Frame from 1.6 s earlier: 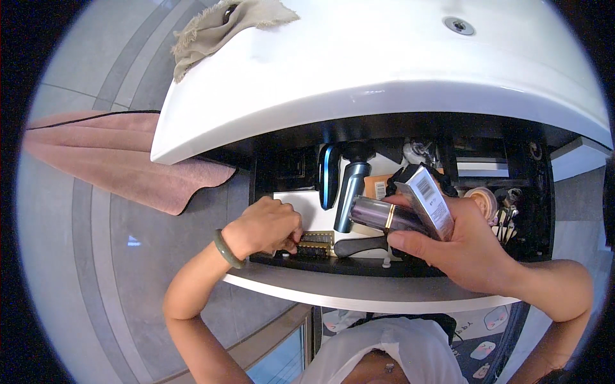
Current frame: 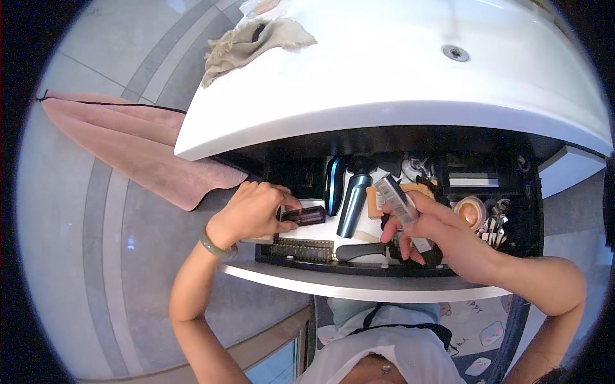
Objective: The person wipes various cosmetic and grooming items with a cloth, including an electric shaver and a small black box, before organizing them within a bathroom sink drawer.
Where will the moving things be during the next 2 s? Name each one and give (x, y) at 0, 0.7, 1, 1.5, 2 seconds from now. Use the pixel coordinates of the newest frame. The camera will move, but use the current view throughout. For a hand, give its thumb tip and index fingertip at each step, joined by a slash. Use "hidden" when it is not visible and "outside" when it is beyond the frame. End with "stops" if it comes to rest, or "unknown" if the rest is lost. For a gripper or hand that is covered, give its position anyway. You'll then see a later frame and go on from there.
purple cosmetic bottle with gold band: (300, 217) (378, 246) (390, 217) stops
slim silver cosmetic box: (402, 209) (382, 220) (337, 230) (304, 236) (301, 235)
left hand: (290, 225)/(293, 209) (371, 226)/(376, 164) (313, 231)/(313, 213) (283, 226)/(283, 227) (313, 206)/(296, 204)
right hand: (402, 223)/(384, 215) (387, 238)/(383, 238) (398, 209)/(387, 208) (405, 207)/(393, 210) (404, 210)/(394, 213)

